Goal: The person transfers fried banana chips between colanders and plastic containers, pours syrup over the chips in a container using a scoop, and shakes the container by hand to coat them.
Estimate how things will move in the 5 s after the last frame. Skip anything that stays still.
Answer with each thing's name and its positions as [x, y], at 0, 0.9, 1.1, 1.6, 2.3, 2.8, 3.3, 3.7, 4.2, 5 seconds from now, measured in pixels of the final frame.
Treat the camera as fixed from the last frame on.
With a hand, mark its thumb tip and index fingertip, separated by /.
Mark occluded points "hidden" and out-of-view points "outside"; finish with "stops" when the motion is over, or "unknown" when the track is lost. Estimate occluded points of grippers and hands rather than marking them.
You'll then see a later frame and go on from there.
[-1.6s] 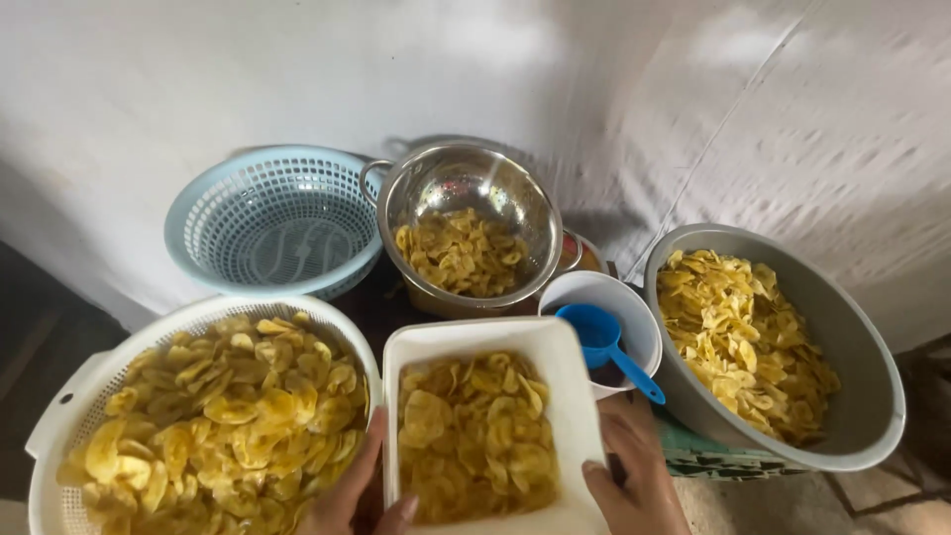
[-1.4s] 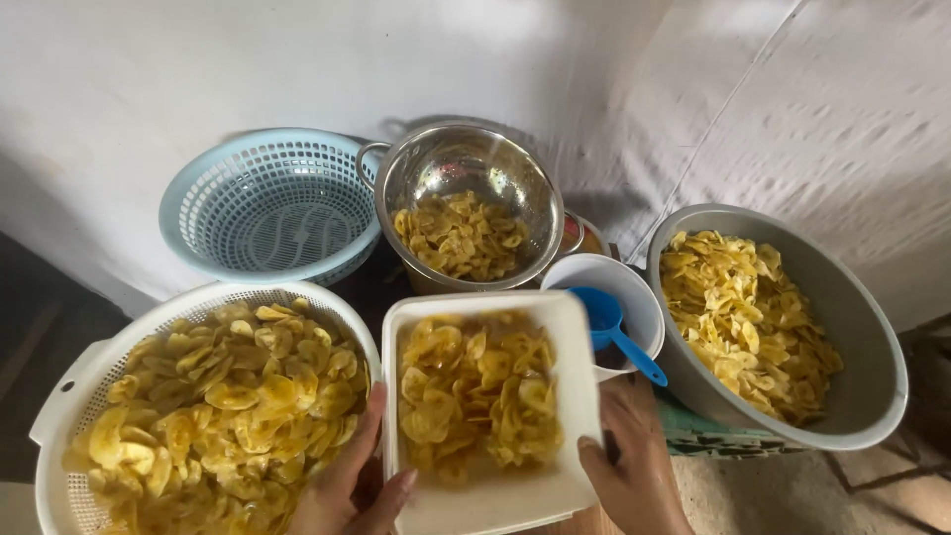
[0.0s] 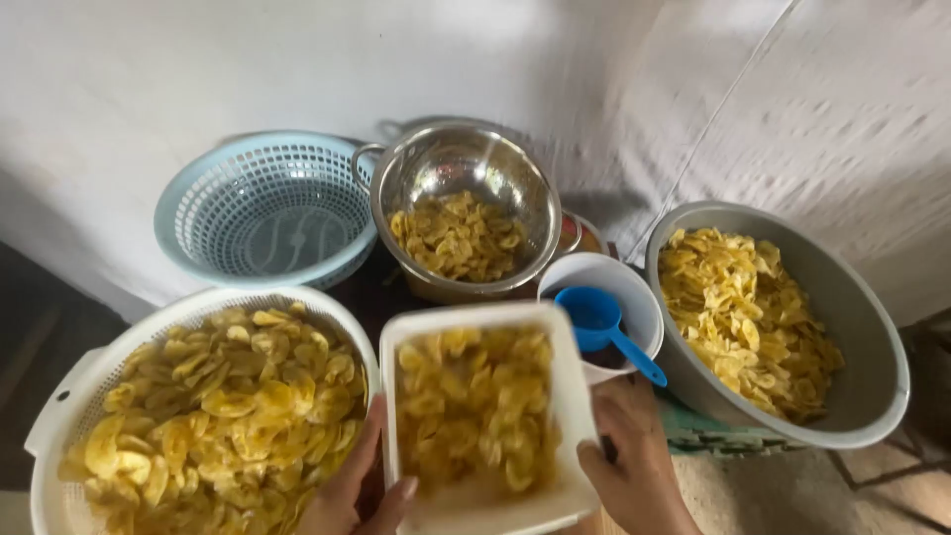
white square plastic cracker container: [489, 421] [491, 431] [491, 428] [493, 417] [493, 414] [494, 425] [495, 420] [494, 402] [494, 403] [521, 410]
left hand: [406, 484]/[376, 413] [405, 480]/[370, 407] [402, 488]/[374, 416] [407, 489]/[379, 418] [405, 479]/[377, 412] [404, 480]/[376, 412] [405, 467]/[379, 391] [404, 473]/[378, 398] [401, 475]/[374, 399] [392, 417]/[385, 350]
right hand: [588, 446]/[585, 418] [588, 457]/[584, 410] [585, 451]/[580, 409] [588, 445]/[583, 410] [600, 447]/[594, 398] [603, 457]/[598, 410] [587, 442]/[580, 400] [593, 434]/[585, 391] [595, 431]/[593, 386] [613, 441]/[610, 388]

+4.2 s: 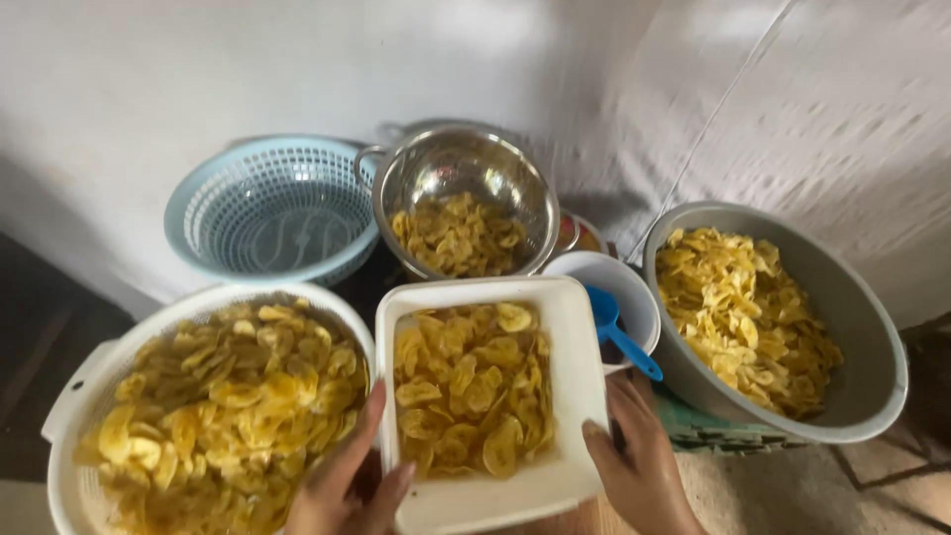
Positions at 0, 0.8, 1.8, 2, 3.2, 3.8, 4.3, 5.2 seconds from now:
white square plastic cracker container: [492, 401] [519, 410] [519, 443] [515, 439] [505, 436] [503, 438] [507, 446] [506, 425]
stainless steel colander: [465, 207] [465, 207] [308, 97] [213, 88] [267, 116] [251, 123] [457, 163] [449, 217]
left hand: [401, 471]/[375, 396] [392, 412]/[385, 348] [261, 180]/[260, 176] [178, 183]/[155, 148] [191, 209]/[161, 129] [161, 200]/[123, 132] [411, 227]/[415, 224] [412, 395]/[385, 376]
right hand: [591, 429]/[589, 384] [610, 440]/[607, 389] [617, 475]/[602, 429] [614, 473]/[599, 432] [604, 470]/[598, 433] [601, 469]/[606, 437] [606, 478]/[595, 431] [610, 459]/[601, 392]

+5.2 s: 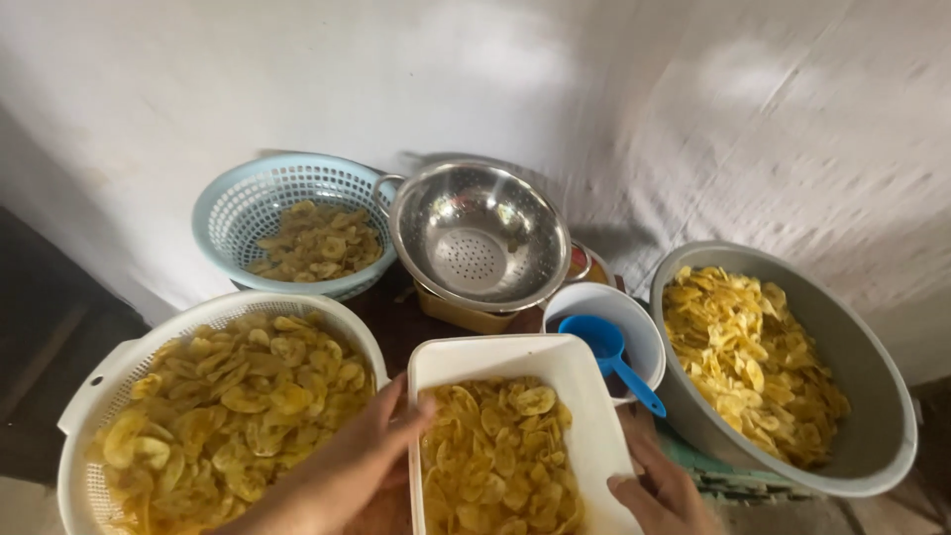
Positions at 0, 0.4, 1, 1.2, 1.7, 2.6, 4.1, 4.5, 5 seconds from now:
white square plastic cracker container: [517, 441] [583, 206] [529, 145] [520, 141] [526, 143] [515, 171] [528, 185] [536, 184] [548, 286]
stainless steel colander: [480, 236] [444, 230] [477, 239] [480, 242] [480, 235] [478, 247] [477, 240] [482, 239] [499, 235]
left hand: [434, 399]/[407, 382] [424, 245]/[383, 233] [439, 262]/[416, 238] [437, 267]/[422, 244] [428, 259]/[407, 216] [435, 284]/[402, 244] [425, 275]/[412, 254] [416, 270]/[396, 245] [371, 264]/[386, 249]
right hand: [618, 485]/[613, 417] [701, 256]/[710, 198] [537, 212]/[525, 165] [536, 217]/[516, 176] [558, 220]/[530, 180] [562, 249]/[520, 216] [576, 260]/[538, 229] [587, 253]/[559, 220] [665, 355]/[656, 298]

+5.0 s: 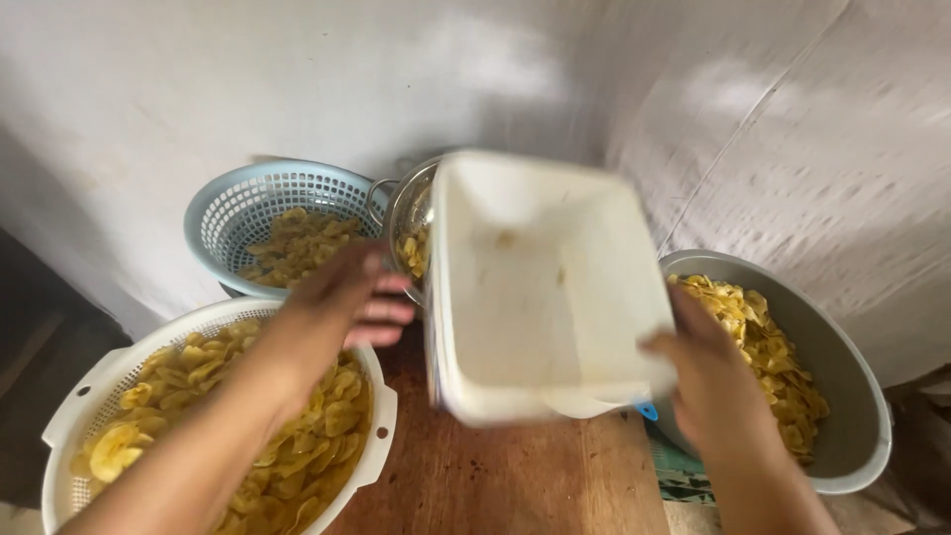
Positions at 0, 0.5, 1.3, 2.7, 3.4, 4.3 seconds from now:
white square plastic cracker container: [542, 287] [506, 447] [505, 419] stops
handful of banana chips: hidden hidden hidden [738, 407] [744, 375] [727, 314]
left hand: [367, 268]/[380, 254] [424, 498]/[409, 452] [666, 420]/[663, 372] [709, 395]/[705, 352] [724, 392]/[721, 342] [709, 347]/[704, 271]
right hand: [656, 351]/[645, 297] [589, 484]/[587, 428] [695, 314]/[703, 285] [727, 439]/[741, 370] [718, 398]/[750, 351] [690, 361]/[747, 279]

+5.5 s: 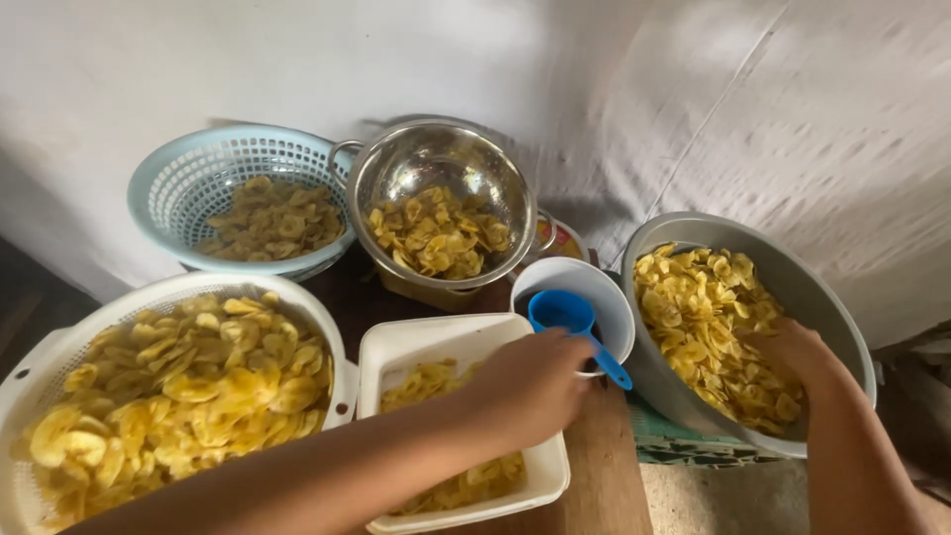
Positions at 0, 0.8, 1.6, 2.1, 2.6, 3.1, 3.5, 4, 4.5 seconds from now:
handful of banana chips: hidden [695, 361] [755, 324] [789, 244] [505, 352] [485, 398] hidden hidden hidden
left hand: [574, 391]/[581, 371] [685, 343]/[675, 313] [780, 304]/[756, 251] [790, 276]/[768, 209] [491, 372]/[492, 316] [450, 393]/[465, 381] [426, 489]/[437, 444] [391, 471]/[424, 434] [385, 483]/[419, 432]
right hand: [722, 301]/[729, 282] [676, 389]/[695, 334] [747, 333]/[762, 259] [733, 306]/[768, 209] [493, 402]/[491, 319] [513, 398]/[493, 371] [724, 313]/[719, 289] [605, 344]/[632, 327] [576, 352]/[586, 317]

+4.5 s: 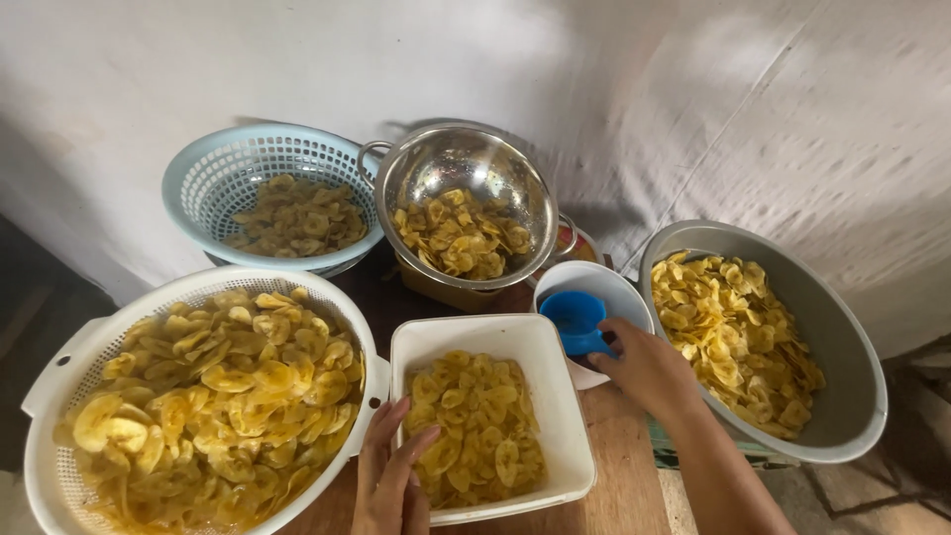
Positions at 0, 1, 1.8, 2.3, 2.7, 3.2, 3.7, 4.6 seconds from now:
blue plastic scoop: [578, 324] [579, 323] [498, 380] [518, 386] [594, 318] [574, 324] [594, 323] [612, 310]
left hand: [400, 486]/[434, 435] [396, 488]/[431, 434] [399, 495]/[423, 427] [399, 493]/[421, 427] [397, 493]/[419, 428] [398, 488]/[418, 428] [408, 488]/[394, 449] [424, 456]/[398, 407]
right hand: [591, 357]/[601, 322] [619, 343]/[610, 331] [568, 427]/[546, 392] [598, 457]/[562, 415] [653, 357]/[645, 331] [610, 348]/[604, 332] [660, 374]/[654, 346] [663, 355]/[655, 335]

